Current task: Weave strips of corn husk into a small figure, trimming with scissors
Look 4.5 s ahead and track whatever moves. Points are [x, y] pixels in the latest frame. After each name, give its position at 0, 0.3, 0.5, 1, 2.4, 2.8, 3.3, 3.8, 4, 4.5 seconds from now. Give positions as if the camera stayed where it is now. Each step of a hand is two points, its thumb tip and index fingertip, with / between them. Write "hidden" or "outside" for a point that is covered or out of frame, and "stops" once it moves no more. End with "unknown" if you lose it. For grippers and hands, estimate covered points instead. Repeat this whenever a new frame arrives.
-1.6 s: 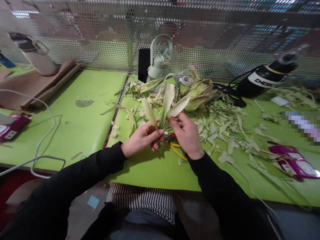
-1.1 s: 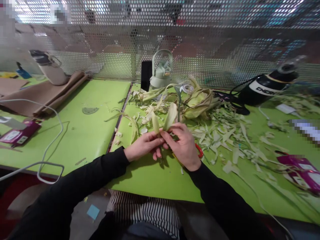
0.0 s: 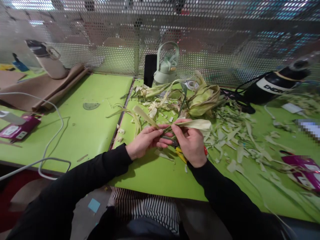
woven bunch of pale green corn husk strips: [165, 128] [164, 128] [166, 137] [162, 128] [168, 126] [166, 129] [164, 128] [157, 122] [155, 123] [153, 122]
left hand: [162, 130]/[170, 127] [162, 130]/[167, 129] [170, 137]/[171, 138] [161, 130]/[167, 125] [172, 139]/[173, 139] [168, 133]/[165, 135] [160, 129]/[162, 129] [154, 119]/[161, 117] [153, 119]/[159, 117] [151, 115]/[159, 111]
right hand: [172, 125]/[172, 126] [168, 132]/[182, 115] [160, 138]/[158, 129] [167, 137]/[163, 138] [164, 128]/[167, 123] [168, 126]/[171, 126] [174, 128]/[176, 125] [165, 134]/[165, 135] [163, 137]/[163, 138] [159, 143]/[157, 130]

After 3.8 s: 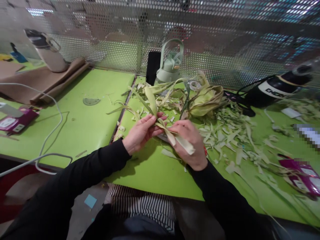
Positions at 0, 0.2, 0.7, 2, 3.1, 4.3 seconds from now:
woven bunch of pale green corn husk strips: [159, 121] [157, 121] [155, 120] [164, 130] [160, 131] [164, 127]
left hand: [155, 118]/[162, 115] [155, 117]/[161, 115] [153, 113]/[161, 110] [166, 132]/[162, 130] [159, 125]/[156, 123] [162, 126]/[157, 123]
right hand: [167, 133]/[166, 134] [164, 135]/[164, 137] [160, 141]/[158, 128] [167, 129]/[168, 129] [164, 137]/[161, 133] [168, 134]/[171, 129]

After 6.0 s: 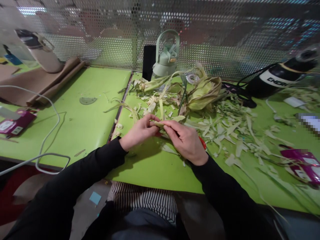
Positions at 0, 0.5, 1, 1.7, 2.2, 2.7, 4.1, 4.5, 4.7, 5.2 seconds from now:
woven bunch of pale green corn husk strips: [162, 123] [163, 123] [164, 124] [165, 125] [168, 119] [171, 123] [168, 125] [166, 125] [166, 128] [171, 134]
left hand: [159, 128]/[159, 122] [158, 124]/[159, 121] [161, 124]/[160, 121] [163, 127]/[159, 125] [160, 120]/[157, 120] [164, 127]/[162, 125] [169, 125]/[157, 136] [163, 119]/[151, 131] [165, 120]/[152, 133] [175, 130]/[169, 148]
right hand: [165, 127]/[158, 123] [164, 127]/[161, 118] [167, 126]/[164, 126] [168, 129]/[163, 129] [171, 121]/[173, 115] unknown

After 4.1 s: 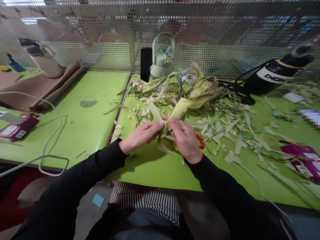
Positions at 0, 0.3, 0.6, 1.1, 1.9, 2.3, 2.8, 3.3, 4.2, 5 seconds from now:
woven bunch of pale green corn husk strips: [166, 124] [163, 125] [164, 127] [168, 133] [159, 121] [157, 118] [160, 128] [163, 128] [166, 129] [172, 150]
left hand: [167, 124]/[156, 135] [160, 118]/[149, 130] [162, 119]/[150, 132] [171, 129]/[167, 147] [161, 122]/[158, 118] [158, 118]/[159, 116] [164, 132]/[159, 127] [168, 133]/[163, 138] [169, 139]/[166, 146] [169, 152]/[173, 162]
right hand: [170, 119]/[160, 124] [177, 115]/[166, 113] [182, 113]/[175, 108] [175, 115]/[171, 110] [157, 137]/[167, 144] [155, 139]/[165, 146] [163, 127]/[171, 138] [165, 124]/[163, 128] [161, 128]/[160, 128] [158, 131]/[160, 137]

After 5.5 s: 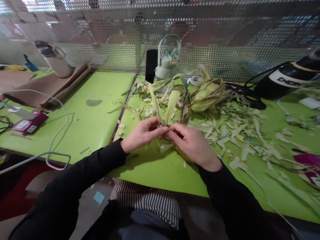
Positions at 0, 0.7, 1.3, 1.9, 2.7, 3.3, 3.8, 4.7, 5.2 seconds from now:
woven bunch of pale green corn husk strips: [165, 124] [168, 132] [164, 123] [166, 126] [165, 122] [166, 123] stops
left hand: [170, 127]/[164, 130] [170, 132]/[170, 140] [164, 126]/[170, 126] [163, 129]/[162, 133] [162, 126]/[166, 130] [161, 122]/[162, 125] [165, 122]/[164, 126] [163, 121]/[159, 128] [169, 125]/[162, 128]
right hand: [163, 131]/[167, 138] [169, 122]/[165, 130] [178, 120]/[181, 123] [164, 135]/[169, 144] [168, 126]/[170, 124] [166, 126]/[169, 123] [166, 128]/[168, 127] [168, 126]/[173, 126] [167, 128]/[171, 126]

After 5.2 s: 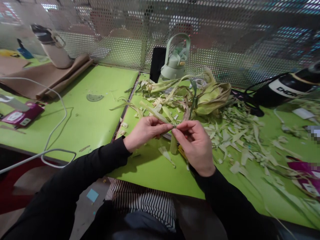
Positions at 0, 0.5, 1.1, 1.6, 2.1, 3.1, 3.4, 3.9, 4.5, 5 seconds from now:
woven bunch of pale green corn husk strips: [174, 127] [172, 126] [171, 126] [172, 127] [172, 124] [171, 128] [172, 129] [175, 129] [175, 136] [177, 144]
left hand: [177, 127]/[168, 129] [168, 126]/[166, 126] [171, 130]/[170, 131] [169, 129]/[168, 131] [174, 125]/[167, 134] [168, 131]/[167, 134] [170, 130]/[171, 131] [178, 133]/[171, 139] [177, 139]/[170, 146] [176, 146]/[171, 155]
right hand: [173, 130]/[178, 128] [174, 129]/[179, 126] [175, 131]/[175, 127] [172, 135]/[175, 146] [176, 133]/[176, 132] [168, 142]/[175, 153] [167, 141]/[174, 153] [184, 127]/[176, 128] [181, 130]/[175, 132] [180, 129]/[177, 135]

